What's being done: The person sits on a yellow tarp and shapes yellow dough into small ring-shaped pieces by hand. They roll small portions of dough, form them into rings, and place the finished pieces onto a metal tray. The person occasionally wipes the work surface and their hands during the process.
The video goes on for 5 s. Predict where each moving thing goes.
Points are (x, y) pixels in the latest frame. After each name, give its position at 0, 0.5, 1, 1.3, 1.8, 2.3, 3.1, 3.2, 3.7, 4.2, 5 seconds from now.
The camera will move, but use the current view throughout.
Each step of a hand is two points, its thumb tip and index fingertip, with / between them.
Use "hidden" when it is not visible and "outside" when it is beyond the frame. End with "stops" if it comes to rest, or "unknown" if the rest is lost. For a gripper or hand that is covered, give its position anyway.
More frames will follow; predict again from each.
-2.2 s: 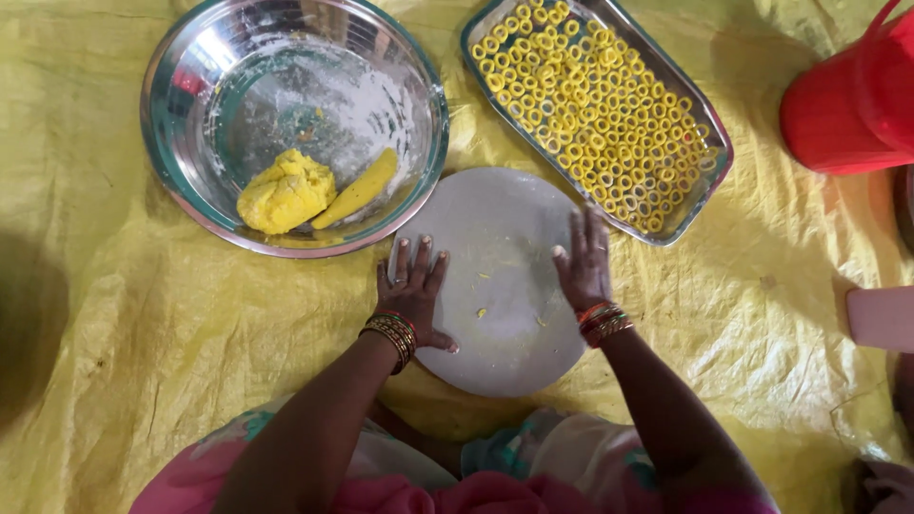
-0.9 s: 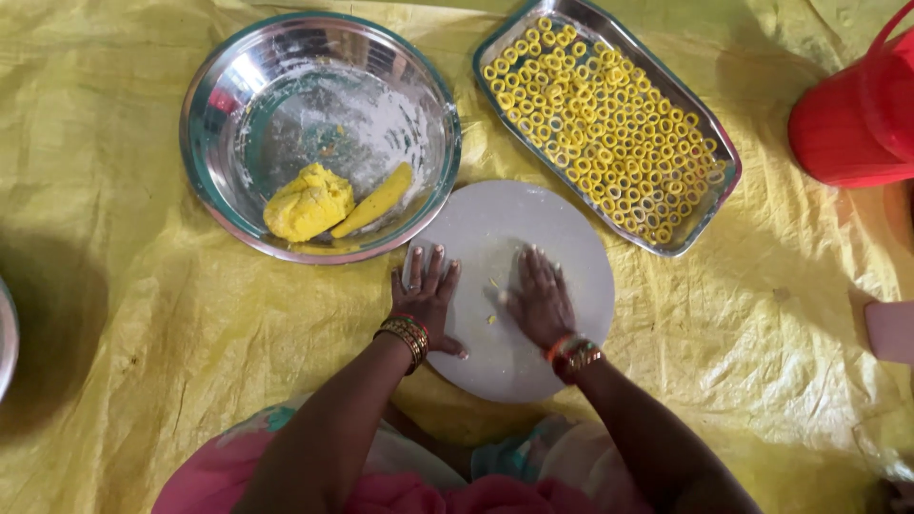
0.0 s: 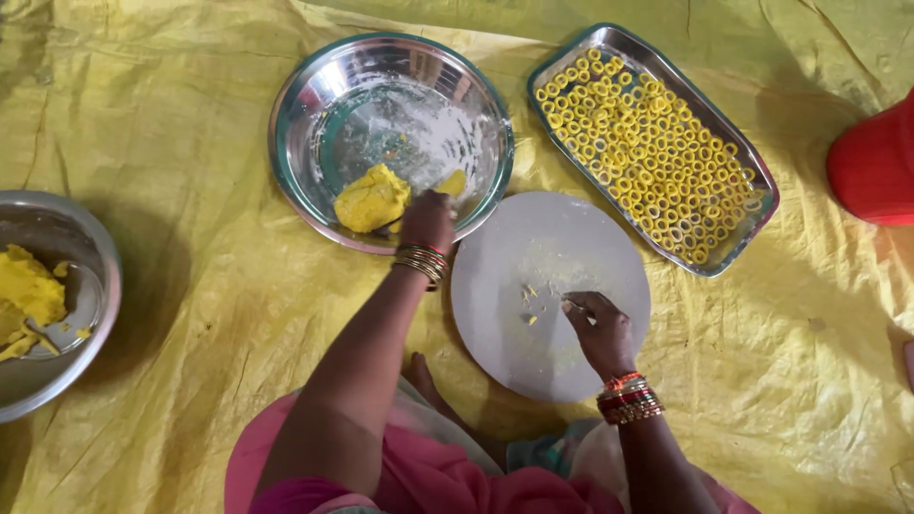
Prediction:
elongated yellow dough roll: (433, 201) (441, 211) (541, 346) (542, 330) (553, 356) (563, 340) (557, 304) (552, 300) (558, 313) (551, 319) (533, 335)
left hand: (446, 213)/(446, 208) (435, 217)/(436, 203) (541, 365)/(561, 336) (552, 321)/(551, 280) (580, 417)/(600, 370) (579, 383)/(600, 344) (565, 349)/(578, 333) (580, 336)/(584, 308) (601, 346)/(604, 305) (590, 361)/(600, 312) (536, 344)/(554, 325)
right hand: (567, 307)/(570, 297) (570, 302)/(572, 292) (595, 289)/(597, 278) (594, 288)/(597, 278) (598, 286)/(601, 275) (609, 282)/(611, 271) (612, 281)/(617, 270) (615, 280)/(620, 270) (617, 279)/(621, 267) (616, 281)/(622, 271) (602, 277)/(605, 267)

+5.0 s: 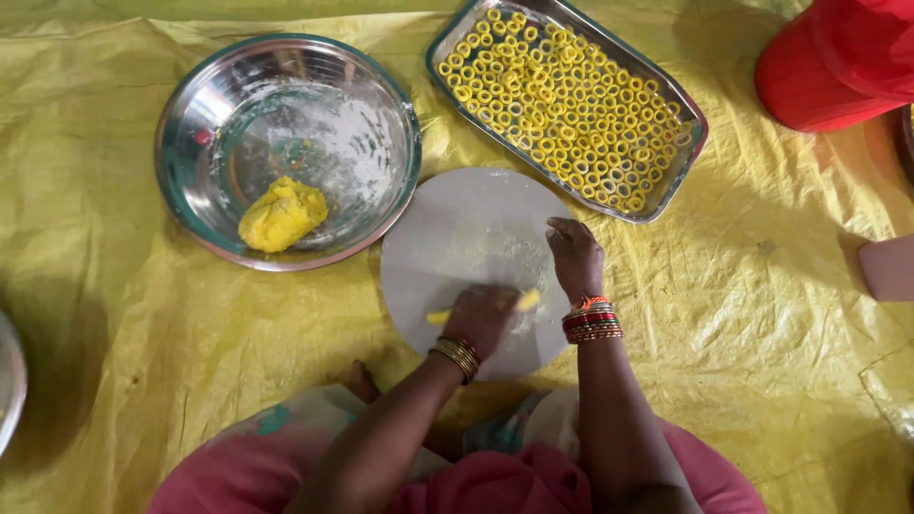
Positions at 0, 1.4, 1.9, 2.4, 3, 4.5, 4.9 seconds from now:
elongated yellow dough roll: (484, 308) (421, 254) (357, 231) (348, 184) stops
left hand: (500, 315)/(515, 291) (438, 247)/(419, 223) (362, 213)/(336, 204) (477, 318)/(458, 272) (471, 294)/(456, 292) (517, 315)/(506, 278) (495, 293)/(499, 274)
right hand: (551, 233)/(553, 222) (459, 339)/(468, 294) (466, 340)/(464, 316) (539, 271)/(507, 264) (547, 268)/(482, 252) (561, 264)/(494, 228) (551, 258)/(486, 232)

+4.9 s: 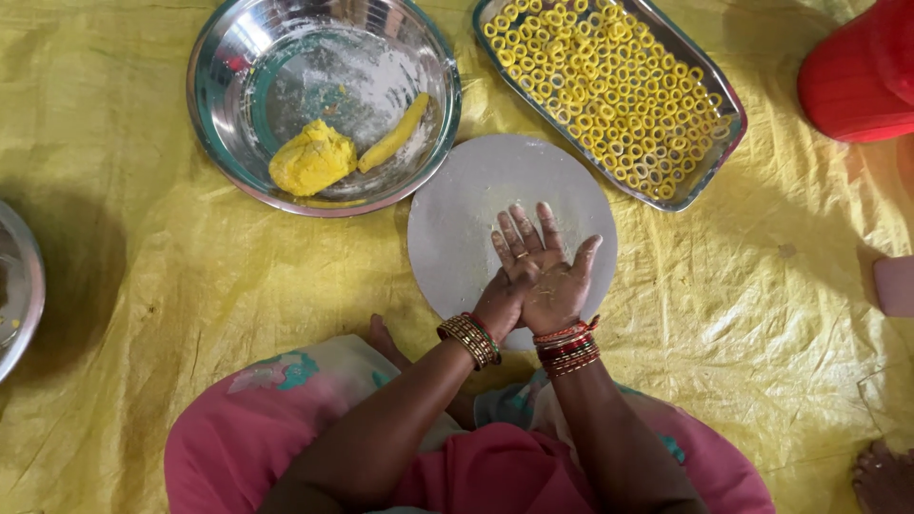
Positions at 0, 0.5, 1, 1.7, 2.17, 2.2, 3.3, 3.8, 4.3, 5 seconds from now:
left hand: (537, 268)/(538, 251) (536, 267)/(538, 258) (490, 244)/(552, 278) (478, 233)/(538, 250) (458, 233)/(500, 237) (458, 233)/(499, 235) (478, 238)/(498, 248) (525, 253)/(513, 243) (531, 255)/(523, 235) (520, 259)/(510, 236)
right hand: (603, 238)/(539, 205) (548, 243)/(517, 212) (469, 295)/(476, 238) (537, 234)/(547, 200) (483, 279)/(496, 232) (480, 282)/(490, 234) (491, 262)/(496, 223) (602, 229)/(536, 201) (618, 230)/(560, 191) (576, 232)/(522, 206)

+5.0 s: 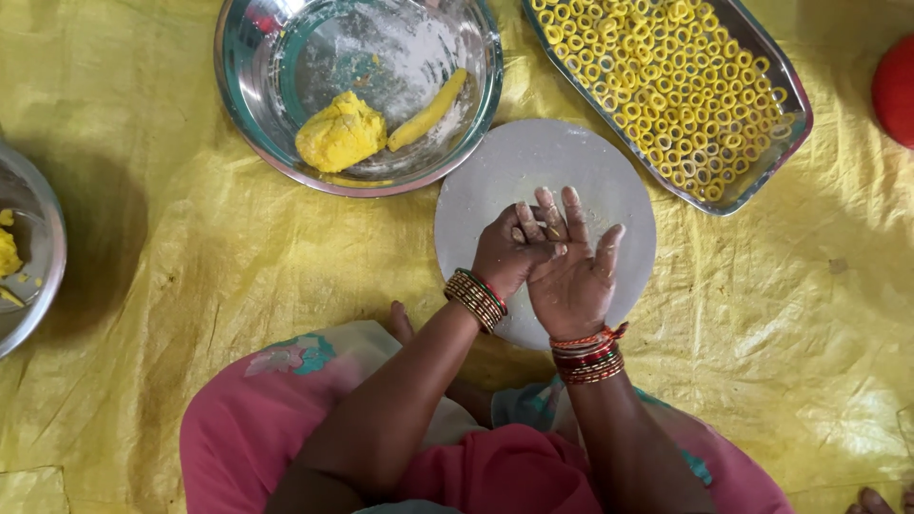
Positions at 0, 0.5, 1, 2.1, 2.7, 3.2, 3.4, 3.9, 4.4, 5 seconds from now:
left hand: (557, 248)/(547, 221) (517, 194)/(536, 194) (547, 228)/(540, 206) (522, 199)/(530, 221) (530, 215)/(533, 228) (542, 228)/(550, 210) (538, 228)/(544, 216) (535, 227)/(542, 215) (506, 195)/(525, 222) (542, 218)/(542, 226)
right hand: (624, 226)/(565, 191) (615, 226)/(554, 193) (603, 223)/(550, 201) (571, 236)/(534, 212) (549, 253)/(547, 209) (585, 242)/(574, 202) (591, 239)/(572, 198) (582, 235)/(560, 196) (559, 253)/(536, 208) (625, 220)/(573, 190)

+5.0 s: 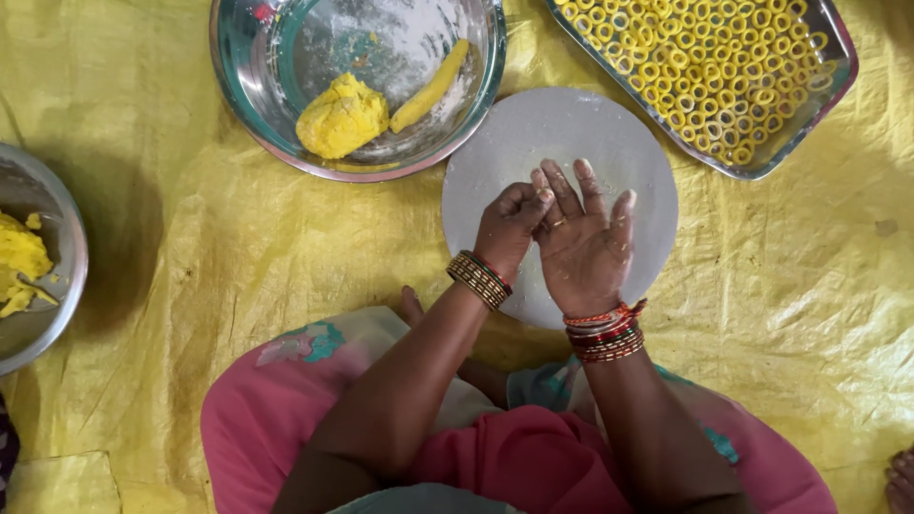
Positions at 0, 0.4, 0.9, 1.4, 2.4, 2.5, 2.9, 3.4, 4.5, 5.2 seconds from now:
left hand: (547, 195)/(548, 203) (527, 178)/(538, 194) (544, 208)/(559, 196) (538, 195)/(552, 199) (545, 208)/(551, 217) (546, 204)/(550, 215) (542, 208)/(555, 205) (553, 208)/(551, 193) (560, 198)/(549, 177) (556, 191)/(543, 186)
right hand: (632, 192)/(576, 164) (589, 216)/(553, 169) (647, 193)/(599, 168) (611, 195)/(594, 158) (632, 189)/(593, 165) (626, 190)/(590, 163) (616, 195)/(578, 170) (641, 187)/(598, 162) (616, 190)/(565, 165) (597, 211)/(556, 177)

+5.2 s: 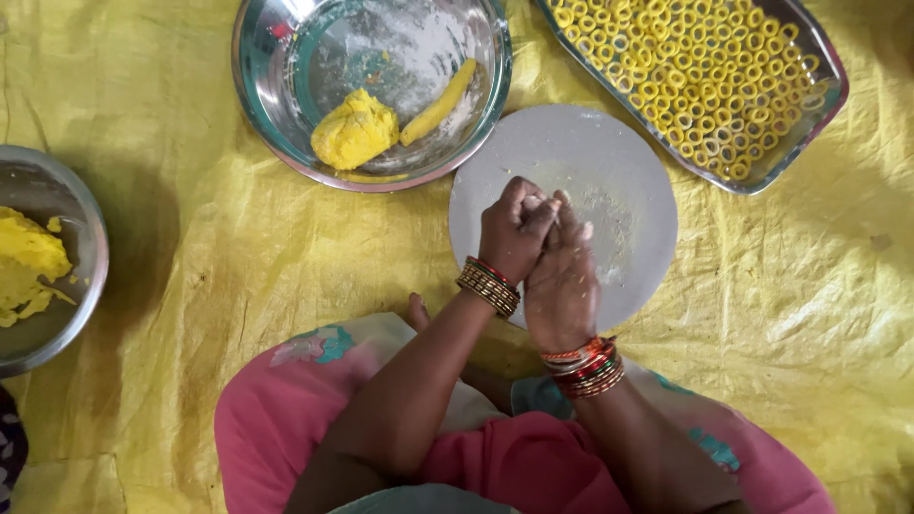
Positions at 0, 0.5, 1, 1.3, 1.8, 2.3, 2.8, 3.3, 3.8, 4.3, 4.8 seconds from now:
left hand: (555, 206)/(543, 201) (552, 208)/(557, 203) (554, 228)/(558, 217) (564, 256)/(568, 249) (584, 300)/(581, 289) (564, 299)/(568, 283) (599, 295)/(587, 272) (589, 260)/(580, 264) (566, 241)/(565, 266) (550, 239)/(545, 236) (549, 233)/(555, 230)
right hand: (595, 226)/(555, 193) (575, 223)/(563, 227) (594, 234)/(584, 226) (623, 266)/(613, 237) (625, 291)/(638, 309) (622, 271)/(616, 260) (589, 268)/(611, 270) (589, 260)/(602, 246) (570, 255)/(607, 218) (603, 242)/(619, 259) (616, 238)/(614, 245)

